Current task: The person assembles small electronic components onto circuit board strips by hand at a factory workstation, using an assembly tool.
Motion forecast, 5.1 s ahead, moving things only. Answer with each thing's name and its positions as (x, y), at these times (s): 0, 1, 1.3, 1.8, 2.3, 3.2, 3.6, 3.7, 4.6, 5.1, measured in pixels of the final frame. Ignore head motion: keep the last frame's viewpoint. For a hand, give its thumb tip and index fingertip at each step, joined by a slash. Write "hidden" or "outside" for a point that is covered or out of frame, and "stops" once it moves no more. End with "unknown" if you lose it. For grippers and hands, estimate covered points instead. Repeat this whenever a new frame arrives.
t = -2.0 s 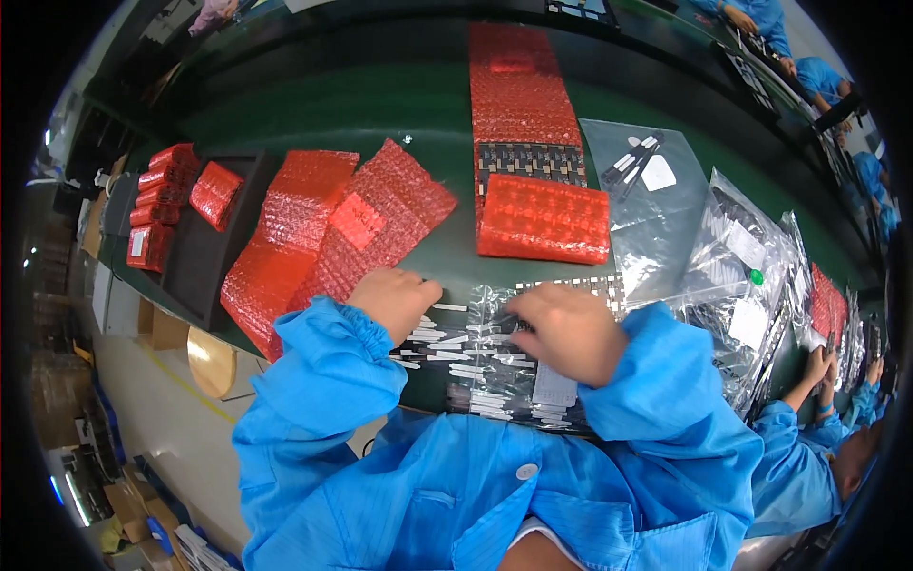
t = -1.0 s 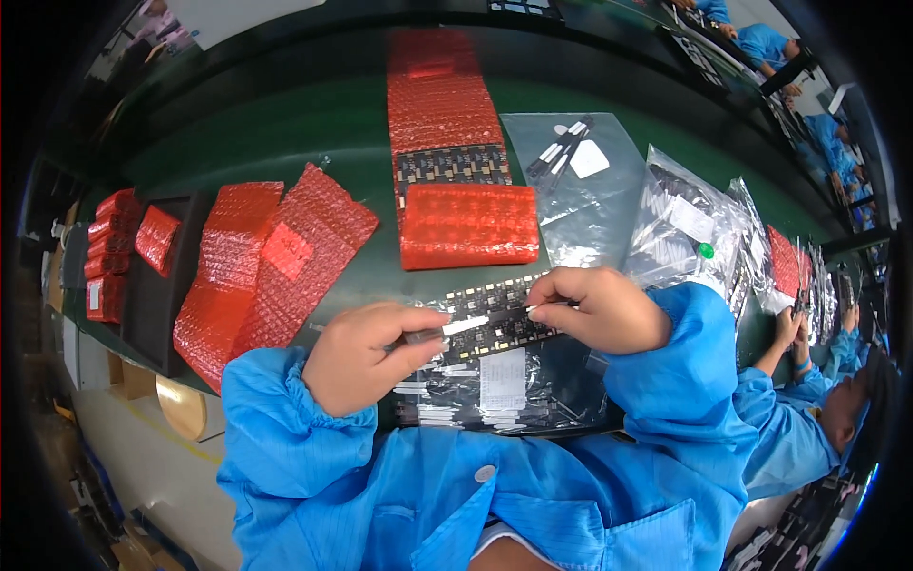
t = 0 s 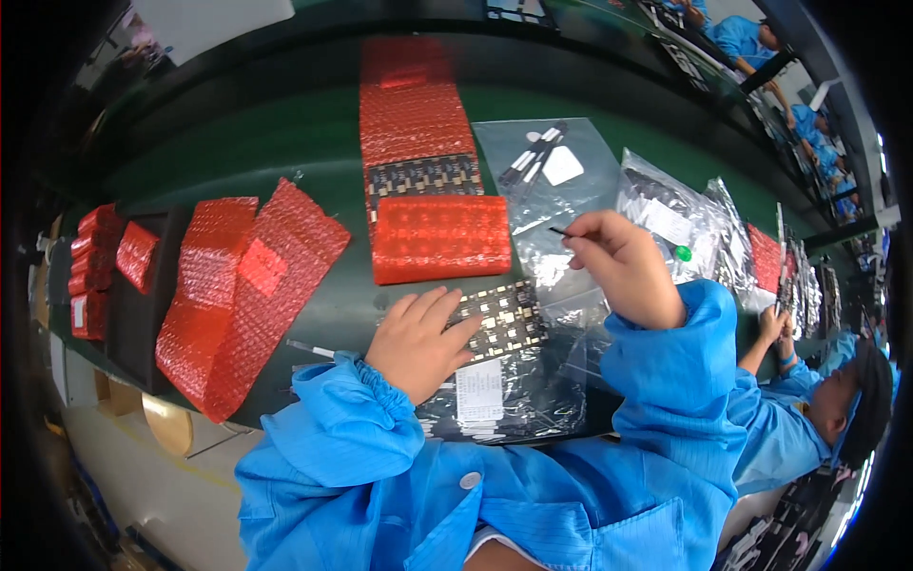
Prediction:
black circuit board panel: (471, 325) (448, 320) (438, 321) stops
black flex cable with white label: (573, 236) (550, 265) (508, 286) (504, 288) (503, 287) (499, 290) (501, 292) (498, 292) (515, 286) (533, 289)
black flex cable with white label: hidden hidden hidden hidden hidden hidden hidden hidden (320, 362) (313, 337)
left hand: (464, 352)/(474, 319) (454, 345)/(470, 318) (473, 335)/(477, 310) (473, 331)/(489, 303) (473, 331)/(489, 301) (473, 331)/(489, 303) (474, 332)/(490, 302) (471, 333)/(487, 303) (288, 365)/(293, 345) (218, 355)/(220, 346)
right hand: (571, 246)/(564, 232) (531, 274)/(534, 270) (499, 291)/(507, 293) (501, 293)/(509, 293) (499, 293)/(508, 294) (499, 294)/(509, 296) (500, 294)/(512, 298) (497, 295)/(504, 300) (512, 291)/(526, 288) (549, 274)/(553, 258)

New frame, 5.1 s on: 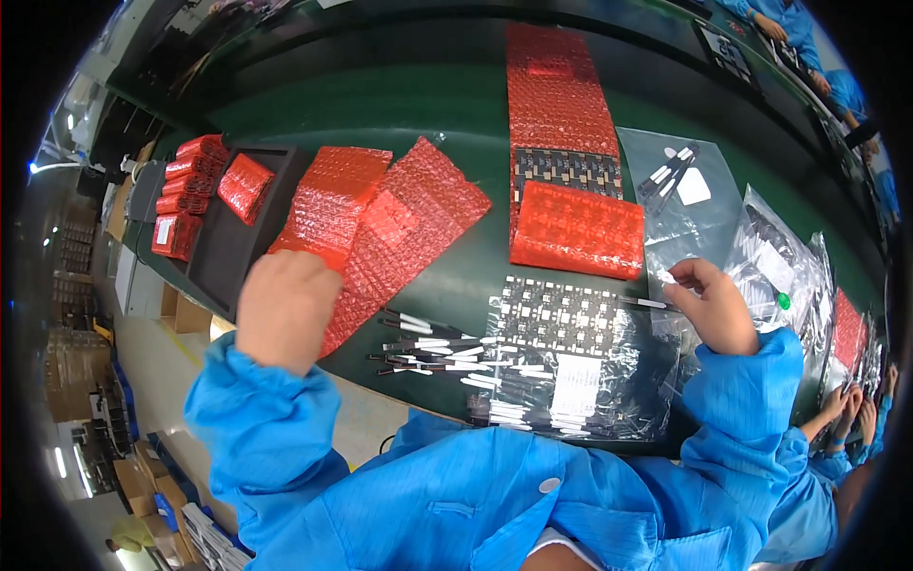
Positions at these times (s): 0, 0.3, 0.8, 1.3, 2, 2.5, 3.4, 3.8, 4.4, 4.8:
black flex cable with white label: (651, 303) (706, 308) stops
black flex cable with white label: (444, 299) (460, 272) (602, 307) (603, 309) (574, 287) (589, 289) (636, 278) (607, 303) (588, 316) (617, 296)
left hand: (331, 295)/(336, 287) (409, 302)/(417, 268) (536, 314)/(550, 270) (549, 297)/(551, 281) (480, 265)/(481, 252) (498, 283)/(500, 272) (562, 349)/(566, 328) (565, 340)/(568, 321) (581, 319)/(581, 313) (567, 318)/(567, 312)
right hand: (668, 292)/(673, 277) (643, 304)/(647, 267) (599, 326)/(595, 309) (623, 333)/(616, 308) (646, 328)/(643, 283) (662, 310)/(660, 285) (635, 288)/(630, 275) (605, 311)/(602, 302) (592, 334)/(591, 322) (615, 303)/(615, 300)

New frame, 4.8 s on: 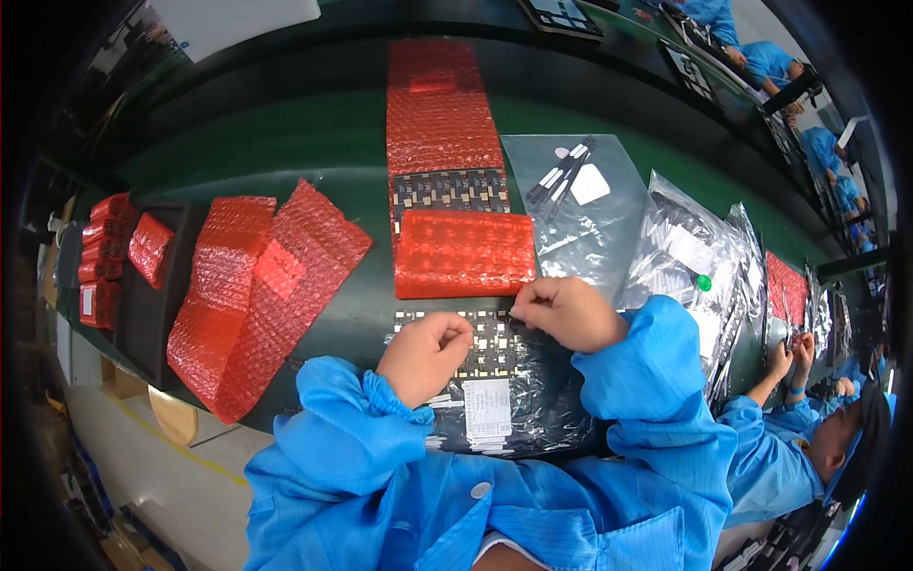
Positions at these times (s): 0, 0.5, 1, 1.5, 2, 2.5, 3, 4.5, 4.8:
black flex cable with white label: (516, 311) (503, 313) (500, 314) (499, 314) (498, 313) (498, 313) (496, 314) (574, 311) (574, 311)
left hand: (467, 342)/(467, 336) (480, 342)/(482, 324) (480, 343)/(484, 323) (480, 344)/(489, 322) (481, 344)/(492, 321) (481, 342)/(491, 322) (480, 343)/(492, 321) (348, 397)/(343, 367) (359, 408)/(357, 383)
right hand: (515, 319)/(516, 315) (505, 316)/(511, 316) (503, 316)/(508, 312) (500, 315)/(507, 312) (501, 312)/(507, 311) (502, 313)/(507, 311) (501, 313)/(505, 310) (473, 384)/(458, 356) (445, 392)/(430, 369)

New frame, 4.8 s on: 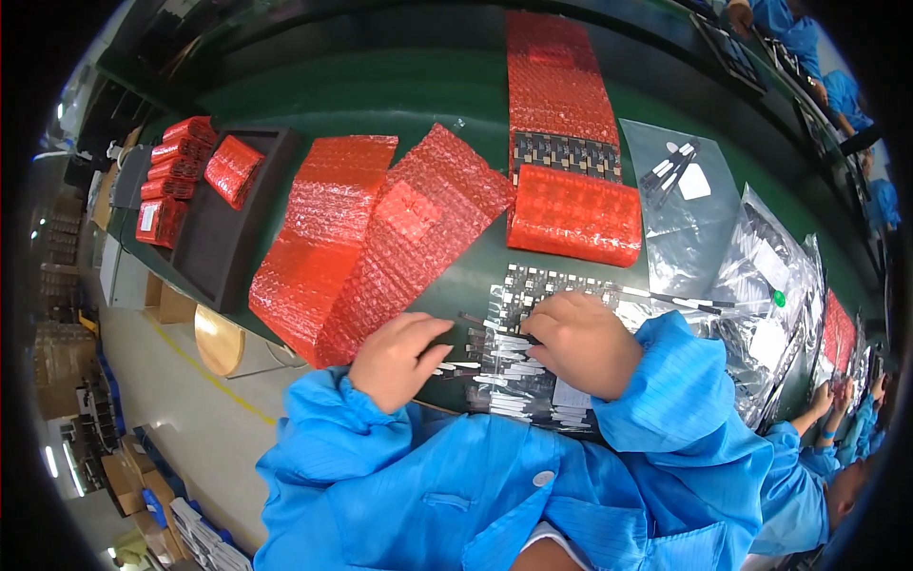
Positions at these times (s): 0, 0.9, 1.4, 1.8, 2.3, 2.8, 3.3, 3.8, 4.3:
black flex cable with white label: (454, 365) (426, 367) (357, 339) (540, 337) (598, 305) (601, 284) (584, 284) stops
left hand: (446, 358)/(450, 331) (392, 378)/(405, 360) (323, 336)/(324, 320) (534, 362)/(564, 357) (588, 307)/(586, 288) (565, 306)/(570, 291) stops
right hand: (538, 355)/(529, 329) (491, 376)/(471, 351) (495, 376)/(476, 350) (557, 354)/(543, 322) (610, 310)/(603, 299) (600, 286)/(605, 285) (583, 287)/(590, 285) stops

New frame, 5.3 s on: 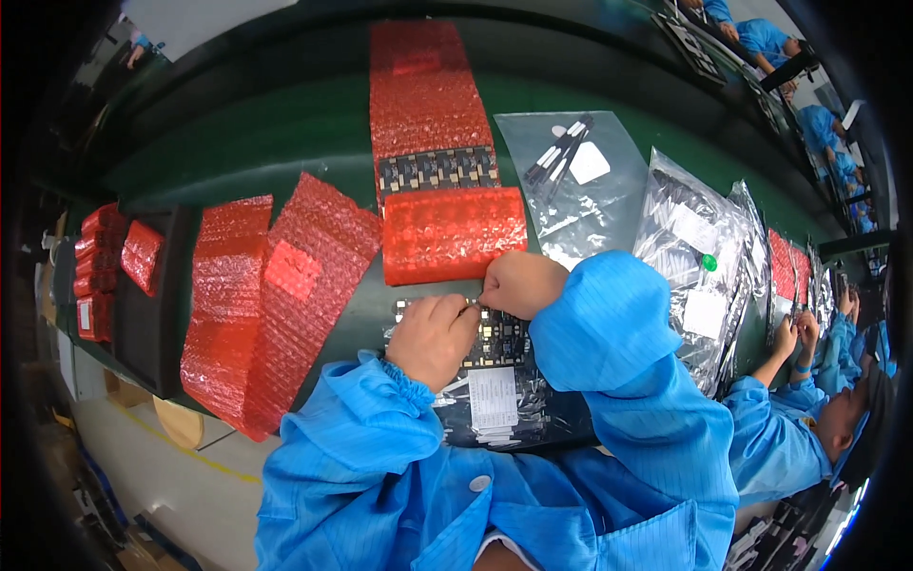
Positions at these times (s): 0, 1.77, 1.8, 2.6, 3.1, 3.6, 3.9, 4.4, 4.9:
black flex cable with white label: hidden (428, 367) (438, 358) (470, 297) stops
left hand: (469, 328)/(474, 310) (395, 384)/(401, 362) (411, 374)/(418, 352) (455, 320)/(453, 309) stops
right hand: (484, 301)/(494, 295) (445, 369)/(433, 339) (448, 370)/(440, 341) (473, 300)/(482, 300) (474, 300)/(486, 298) (468, 300)/(483, 298) stops

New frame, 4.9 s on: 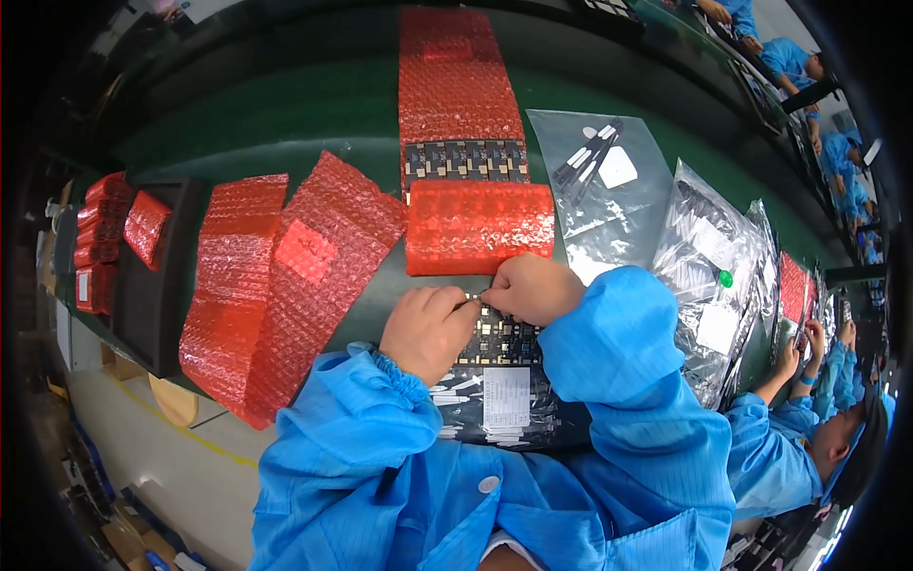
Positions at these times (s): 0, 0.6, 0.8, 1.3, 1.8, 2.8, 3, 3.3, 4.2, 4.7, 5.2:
black flex cable with white label: hidden (378, 397) (378, 397) (351, 407) (423, 380) (473, 291) (473, 292) (465, 289) (464, 293) hidden hidden
left hand: (468, 323)/(478, 306) (316, 333)/(313, 320) (324, 401)/(321, 382) (308, 422)/(315, 407) (387, 410)/(401, 383) (452, 318)/(452, 304) (453, 319)/(456, 304) (450, 318)/(456, 303) (450, 321)/(458, 306) (333, 365)/(328, 348) (370, 430)/(370, 414)
right hand: (484, 298)/(501, 299) (494, 292)/(515, 299) (492, 294)/(509, 301) (498, 308)/(503, 281) (452, 399)/(439, 362) (477, 296)/(484, 290) (477, 295)/(483, 290) (471, 293)/(480, 287) (470, 292)/(480, 291) (477, 293)/(488, 286) (436, 384)/(416, 363)

